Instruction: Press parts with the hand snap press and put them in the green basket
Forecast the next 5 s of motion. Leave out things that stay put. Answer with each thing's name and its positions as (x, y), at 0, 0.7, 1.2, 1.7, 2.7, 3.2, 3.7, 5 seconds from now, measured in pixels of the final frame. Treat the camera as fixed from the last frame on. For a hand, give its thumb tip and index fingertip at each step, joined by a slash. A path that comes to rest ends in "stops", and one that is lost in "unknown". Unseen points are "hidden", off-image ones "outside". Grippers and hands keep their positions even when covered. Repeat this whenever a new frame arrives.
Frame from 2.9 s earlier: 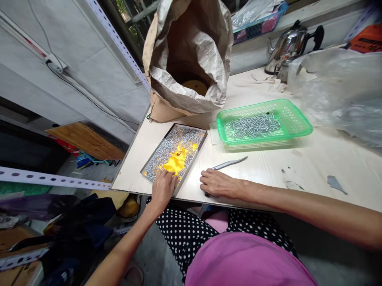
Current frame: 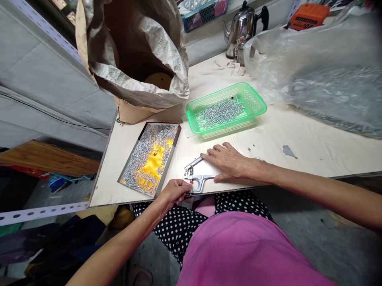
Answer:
silver hand snap press: (199, 173) (211, 172) (208, 166) (194, 173) (195, 175) (196, 174) stops
small metal pin part: (192, 187) hidden hidden (189, 188) (195, 119) hidden hidden hidden
small metal pin part: hidden hidden hidden hidden hidden (159, 164) (189, 185) (191, 182)
left hand: (195, 186)/(190, 191) (212, 181)/(210, 159) (211, 171)/(206, 162) (230, 194)/(223, 176) (153, 171)/(156, 173) (159, 170)/(163, 171) (192, 182)/(188, 189) (193, 181)/(192, 179)
right hand: (215, 180)/(203, 158) (222, 180)/(215, 162) (215, 167)/(213, 161) (206, 150)/(208, 152) (196, 125)/(194, 123) (211, 180)/(210, 181) (214, 177)/(212, 182) (210, 177)/(199, 160)

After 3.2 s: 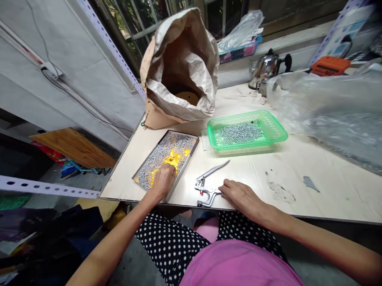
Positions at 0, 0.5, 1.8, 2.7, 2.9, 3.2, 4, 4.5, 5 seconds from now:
silver hand snap press: (209, 186) (210, 185) (213, 186) (224, 181) (222, 176) (209, 180) stops
small metal pin part: (175, 168) (202, 194) (204, 192) (201, 190) (201, 189) (200, 188) (190, 148) hidden hidden
small metal pin part: hidden hidden hidden hidden hidden hidden hidden (162, 173) (201, 184)
left hand: (175, 173)/(177, 176) (206, 192)/(200, 198) (207, 191)/(205, 189) (227, 183)/(223, 178) (229, 187)/(227, 173) (244, 211)/(240, 191) (224, 201)/(225, 189) (163, 176)/(164, 179) (200, 183)/(201, 185)
right hand: (224, 194)/(223, 196) (229, 192)/(226, 196) (224, 191)/(215, 172) (231, 180)/(232, 180) (233, 186)/(230, 171) (233, 165)/(232, 167) (195, 152)/(188, 152) (219, 185)/(216, 183) (222, 189)/(222, 189)

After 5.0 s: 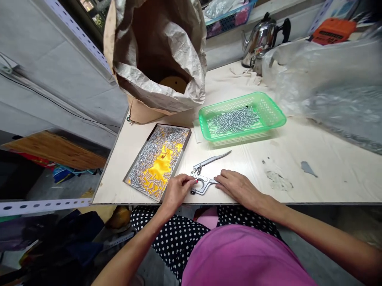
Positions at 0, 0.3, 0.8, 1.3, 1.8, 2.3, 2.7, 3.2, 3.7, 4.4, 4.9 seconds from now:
small metal pin part: (195, 182) (196, 184) (195, 187) (196, 190) (197, 193) stops
left hand: (194, 181)/(195, 183) (196, 181)/(193, 186) (199, 185)/(194, 190) (202, 188)/(194, 193) (201, 191)/(196, 195) (203, 191)/(196, 196) (203, 191)/(196, 196) (201, 192)/(197, 196) (203, 191)/(197, 196) (205, 192)/(197, 197) (200, 192)/(196, 199)
right hand: (217, 184)/(218, 184) (217, 184)/(219, 184) (217, 184)/(219, 185) (217, 183)/(220, 185) (220, 184)/(221, 187) (221, 183)/(222, 188) (221, 184)/(220, 188) (222, 183)/(220, 188) (220, 183)/(219, 186) (225, 190)/(214, 157) (224, 184)/(223, 167)

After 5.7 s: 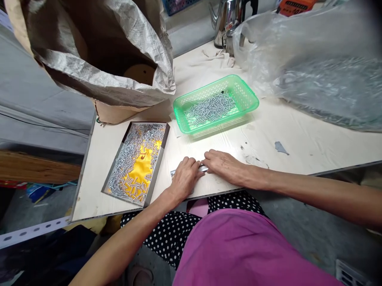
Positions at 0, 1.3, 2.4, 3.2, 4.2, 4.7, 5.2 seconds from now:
silver hand snap press: (199, 168) (183, 170) (179, 177) (182, 174) (181, 179) stops
small metal pin part: hidden hidden (148, 167) (174, 185) (175, 192) stops
left hand: (204, 171)/(201, 166) (216, 197)/(209, 179) (148, 171)/(151, 173) (174, 186)/(174, 188) (176, 191)/(174, 196) (178, 193)/(174, 199) (180, 195)/(175, 200)
right hand: (207, 166)/(207, 167) (173, 190)/(177, 190) (193, 182)/(192, 184) (195, 180)/(196, 181) (187, 184)/(192, 178) (188, 183)/(193, 178) (194, 186)/(186, 160)

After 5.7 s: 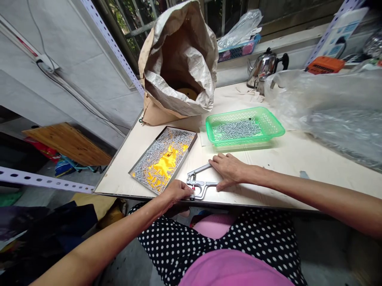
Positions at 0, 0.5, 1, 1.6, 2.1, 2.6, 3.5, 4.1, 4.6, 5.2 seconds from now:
silver hand snap press: (201, 180) (208, 178) (214, 176) (200, 178) (202, 176) (208, 174) (210, 174) (206, 178) (201, 179) (202, 179)
small metal pin part: (193, 192) hidden hidden (191, 187) (201, 156) (215, 116) hidden hidden hidden hidden
small metal pin part: hidden hidden hidden hidden hidden hidden (173, 165) (197, 187) (197, 191) (198, 191)
left hand: (198, 191)/(190, 196) (210, 188)/(208, 172) (215, 180)/(210, 176) (230, 200)/(227, 189) (235, 209)/(226, 186) (239, 197)/(234, 181) (173, 169)/(176, 171) (201, 186)/(197, 188) (202, 190)/(196, 194) (200, 190)/(196, 194)
right hand: (215, 188)/(211, 165) (217, 189)/(214, 171) (221, 176)/(221, 176) (221, 161)/(222, 162) (188, 188)/(191, 188) (216, 121)/(216, 121) (217, 180)/(220, 182) (219, 180)/(219, 184) (211, 184)/(214, 182) (214, 182)/(213, 182)

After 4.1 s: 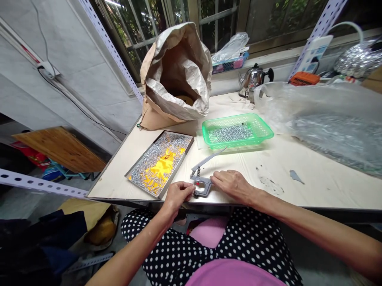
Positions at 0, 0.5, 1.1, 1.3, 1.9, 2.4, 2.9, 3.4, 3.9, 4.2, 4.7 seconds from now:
silver hand snap press: (203, 179) (198, 180) (199, 180) (199, 181) (200, 181) (201, 180) (202, 181) (213, 178) (213, 175) (200, 177) (198, 179)
left hand: (198, 186)/(194, 189) (199, 191)/(193, 195) (198, 191)/(193, 195) (197, 191)/(193, 196) (200, 193)/(193, 197) (200, 193)/(194, 197) (198, 190)/(193, 197) (215, 188)/(213, 170) (216, 178)/(212, 175) (223, 190)/(222, 176) (230, 197)/(230, 191)
right hand: (215, 180)/(216, 184) (208, 186)/(211, 184) (210, 183)/(210, 184) (211, 183)/(210, 184) (211, 185)/(210, 182) (215, 188)/(206, 161) (215, 186)/(214, 172) (223, 189)/(217, 171) (219, 176)/(219, 175) (222, 180)/(218, 169) (214, 167)/(213, 169)

